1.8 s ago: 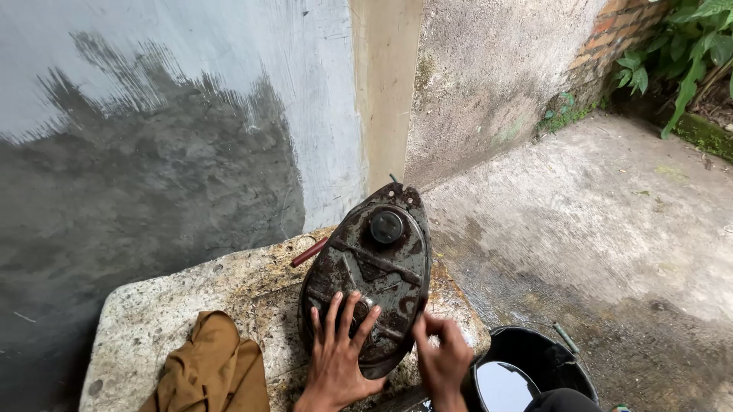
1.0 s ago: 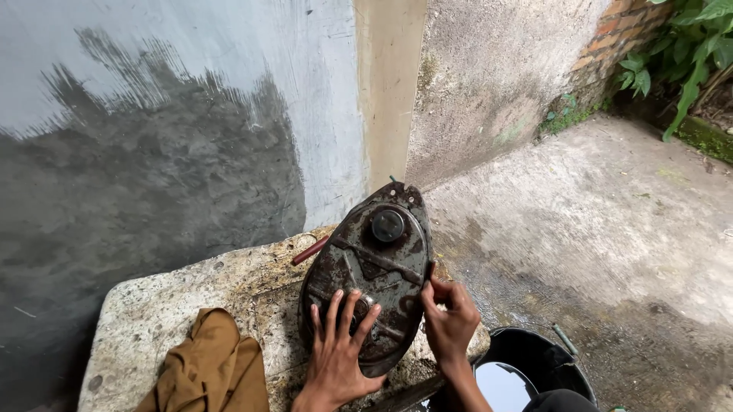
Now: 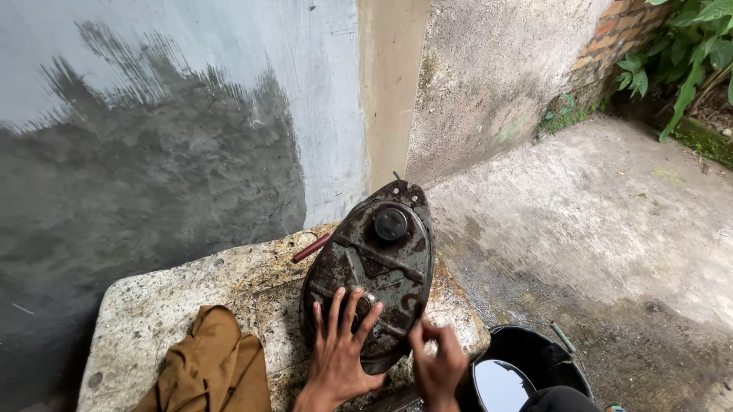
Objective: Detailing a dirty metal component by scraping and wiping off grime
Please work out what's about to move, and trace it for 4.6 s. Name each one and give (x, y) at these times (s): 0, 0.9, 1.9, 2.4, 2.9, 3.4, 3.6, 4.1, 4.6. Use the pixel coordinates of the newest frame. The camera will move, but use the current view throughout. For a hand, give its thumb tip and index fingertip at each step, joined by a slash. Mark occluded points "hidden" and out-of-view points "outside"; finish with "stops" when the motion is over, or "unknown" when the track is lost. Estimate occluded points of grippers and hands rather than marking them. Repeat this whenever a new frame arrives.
folded reddish-brown sandpaper strip: (417, 320) (421, 310) (423, 329) (423, 331) (427, 318) (431, 289) (431, 309) (426, 322) (430, 316)
left hand: (381, 375)/(378, 303) (387, 371)/(380, 301) (400, 367)/(392, 301) (400, 373)/(393, 301) stops
right hand: (417, 326)/(423, 332) (418, 325)/(422, 326) (420, 344)/(423, 343) (421, 344)/(423, 343) (426, 333)/(429, 329) (431, 304)/(433, 301) (429, 323)/(432, 321) (423, 339)/(427, 333) (429, 333)/(433, 327)

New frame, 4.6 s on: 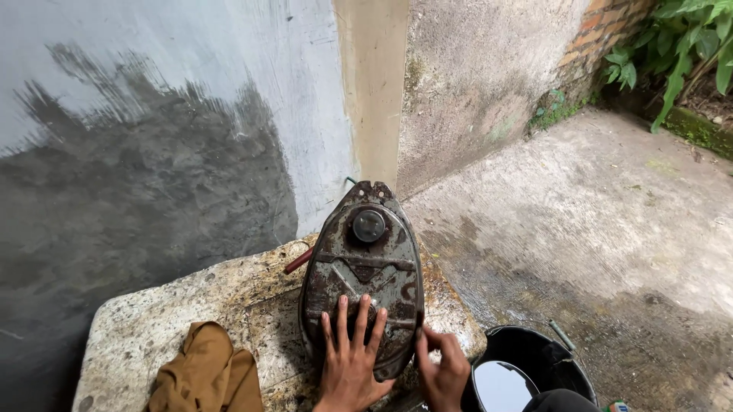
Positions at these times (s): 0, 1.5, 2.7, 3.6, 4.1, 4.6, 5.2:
folded reddish-brown sandpaper strip: (420, 322) (424, 287) (425, 303) (424, 316) (420, 321) (422, 306) (428, 300)
right hand: (420, 339)/(423, 333) (424, 301)/(426, 297) (425, 320)/(427, 315) (423, 334)/(426, 329) (420, 336)/(422, 332) (424, 321)/(427, 316) (426, 317)/(429, 313)

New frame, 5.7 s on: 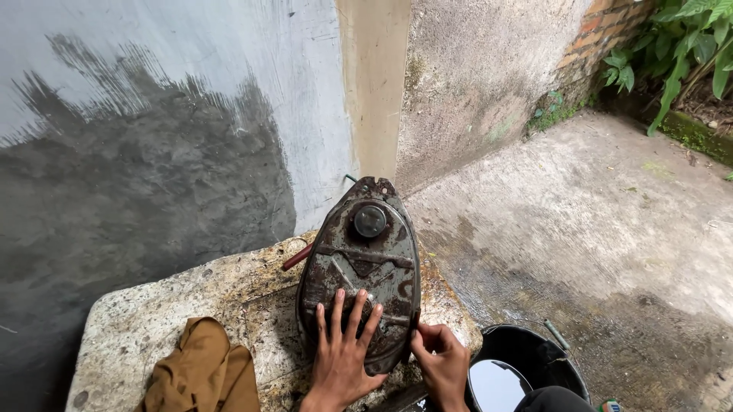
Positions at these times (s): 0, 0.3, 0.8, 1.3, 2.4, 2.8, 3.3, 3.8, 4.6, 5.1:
folded reddish-brown sandpaper strip: (413, 328) (420, 291) (417, 318) (408, 340) (418, 290) (420, 290) (420, 292) (417, 303) (433, 294) (425, 329)
left hand: (386, 375)/(377, 305) (388, 375)/(377, 305) (384, 372)/(377, 305) (383, 371)/(376, 304) (382, 370)/(376, 304) (381, 369)/(378, 304) (381, 368)/(378, 304) (383, 367)/(378, 304) (384, 371)/(379, 304) (398, 365)/(380, 303)
right hand: (414, 339)/(417, 334) (420, 305)/(421, 302) (414, 336)/(416, 335) (410, 346)/(413, 339) (417, 306)/(420, 302) (419, 306)/(421, 302) (418, 308)/(421, 304) (417, 320)/(420, 316) (439, 293)/(434, 292) (426, 327)/(424, 322)

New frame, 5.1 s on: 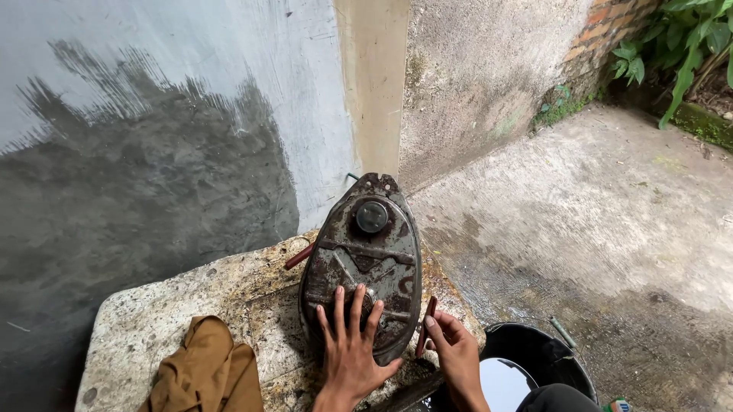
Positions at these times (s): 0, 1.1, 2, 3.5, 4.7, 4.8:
folded reddish-brown sandpaper strip: (426, 325) (440, 315) (422, 312) (422, 353) (408, 386) (410, 385)
left hand: (400, 361)/(381, 299) (400, 362)/(380, 299) (398, 359)/(379, 300) (415, 388)/(398, 371) (398, 401)/(400, 402) (402, 405)/(408, 408)
right hand: (427, 323)/(426, 319) (419, 320)/(428, 302) (416, 310)/(409, 319) (422, 364)/(419, 354) (403, 399)/(401, 391) (408, 396)/(405, 390)

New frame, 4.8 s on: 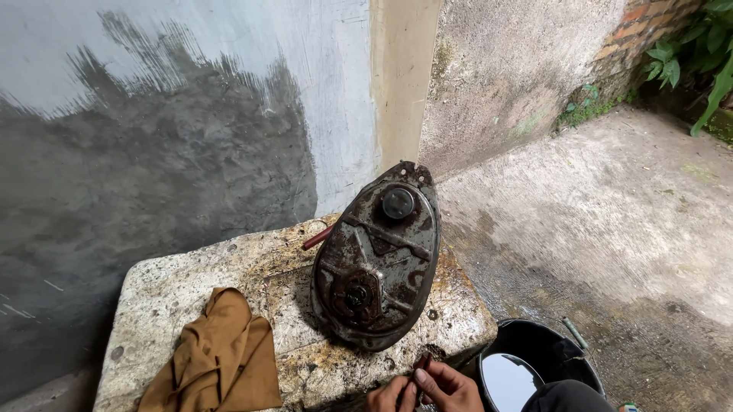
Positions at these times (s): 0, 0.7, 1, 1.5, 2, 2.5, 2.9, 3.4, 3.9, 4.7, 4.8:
folded reddish-brown sandpaper strip: (421, 368) (428, 347) (423, 345) (427, 316) (433, 308) (438, 294) (438, 290) (439, 276) (440, 267) (444, 250) (444, 251)
left hand: (413, 387)/(418, 390) (417, 374)/(417, 372) (411, 366)/(409, 361) (407, 347)/(379, 283) (422, 342)/(400, 276) (426, 344)/(403, 278) (410, 351)/(403, 278) (418, 348)/(402, 278) (404, 353)/(402, 277) (396, 351)/(399, 279) (393, 349)/(397, 279)
right hand: (420, 379)/(416, 373) (426, 353)/(419, 350) (420, 357)/(414, 353) (432, 318)/(433, 309) (437, 310)/(439, 301) (439, 303)/(441, 294) (439, 301)/(443, 294) (439, 286)/(442, 274) (441, 275)/(443, 265) (446, 252)/(446, 247) (445, 255)/(445, 249)

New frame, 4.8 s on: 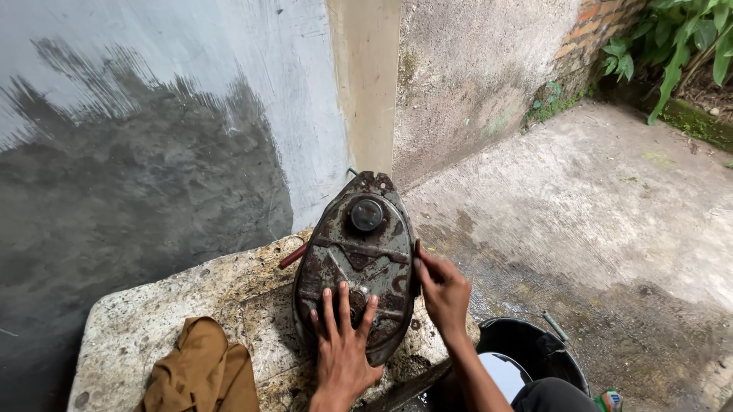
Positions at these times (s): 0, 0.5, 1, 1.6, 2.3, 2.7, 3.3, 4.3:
rusty metal fuel tank: (356, 269) (355, 265) (355, 266) (357, 268) (354, 265) (354, 265) (355, 265) (359, 291)
folded reddish-brown sandpaper strip: (417, 261) (417, 251) (399, 315) (403, 310) (415, 245) (414, 242) (415, 259) (414, 321)
left hand: (374, 365)/(371, 295) (366, 364)/(366, 291) (357, 296)/(346, 270) (358, 299)/(349, 279) (357, 299)/(349, 279) (357, 300)/(349, 279) (359, 300)/(351, 279) (335, 297)/(274, 272)
right hand: (418, 265)/(418, 259) (418, 254)/(418, 246) (399, 314)/(401, 304) (406, 312)/(406, 307) (416, 252)/(416, 247) (417, 247)/(415, 241) (418, 262)/(418, 255) (422, 313)/(409, 321)

